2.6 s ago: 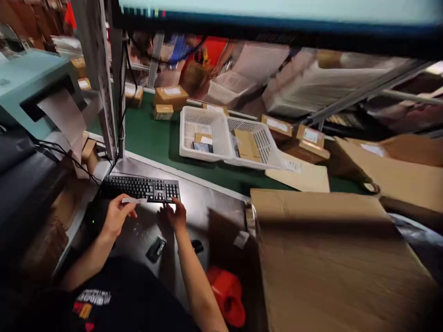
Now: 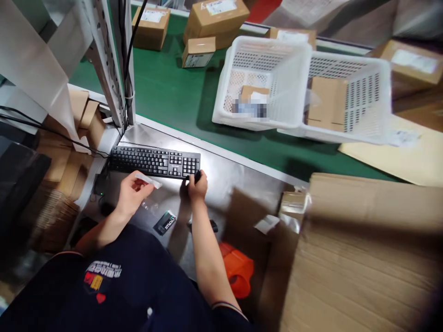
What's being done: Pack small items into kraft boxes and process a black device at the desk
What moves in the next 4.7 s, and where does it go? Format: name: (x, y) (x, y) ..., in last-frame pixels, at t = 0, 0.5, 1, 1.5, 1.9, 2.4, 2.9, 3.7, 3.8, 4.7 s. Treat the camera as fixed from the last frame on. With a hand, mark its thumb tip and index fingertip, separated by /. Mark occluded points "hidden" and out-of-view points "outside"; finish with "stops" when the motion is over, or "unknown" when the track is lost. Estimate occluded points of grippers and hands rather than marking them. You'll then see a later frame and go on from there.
right hand: (192, 175)/(200, 169) (184, 180)/(184, 174) (181, 171)/(185, 166) (170, 170)/(172, 163) (165, 164)/(166, 157) (183, 172)/(182, 163) (193, 178)/(200, 169) (187, 177)/(188, 171) (189, 175)/(190, 168) (185, 179)/(187, 172)

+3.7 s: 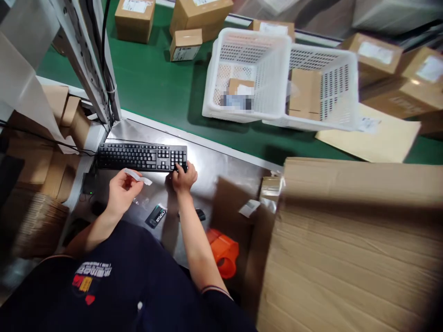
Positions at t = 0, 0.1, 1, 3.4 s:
small white paper label: (138, 176) (138, 177) (138, 177) (64, 211)
left hand: (142, 181)/(139, 178) (143, 181)/(140, 178) (144, 182)/(140, 178) (74, 212)/(73, 204)
right hand: (175, 171)/(176, 164) (177, 168)/(178, 161) (173, 173)/(175, 165) (139, 177)/(139, 170)

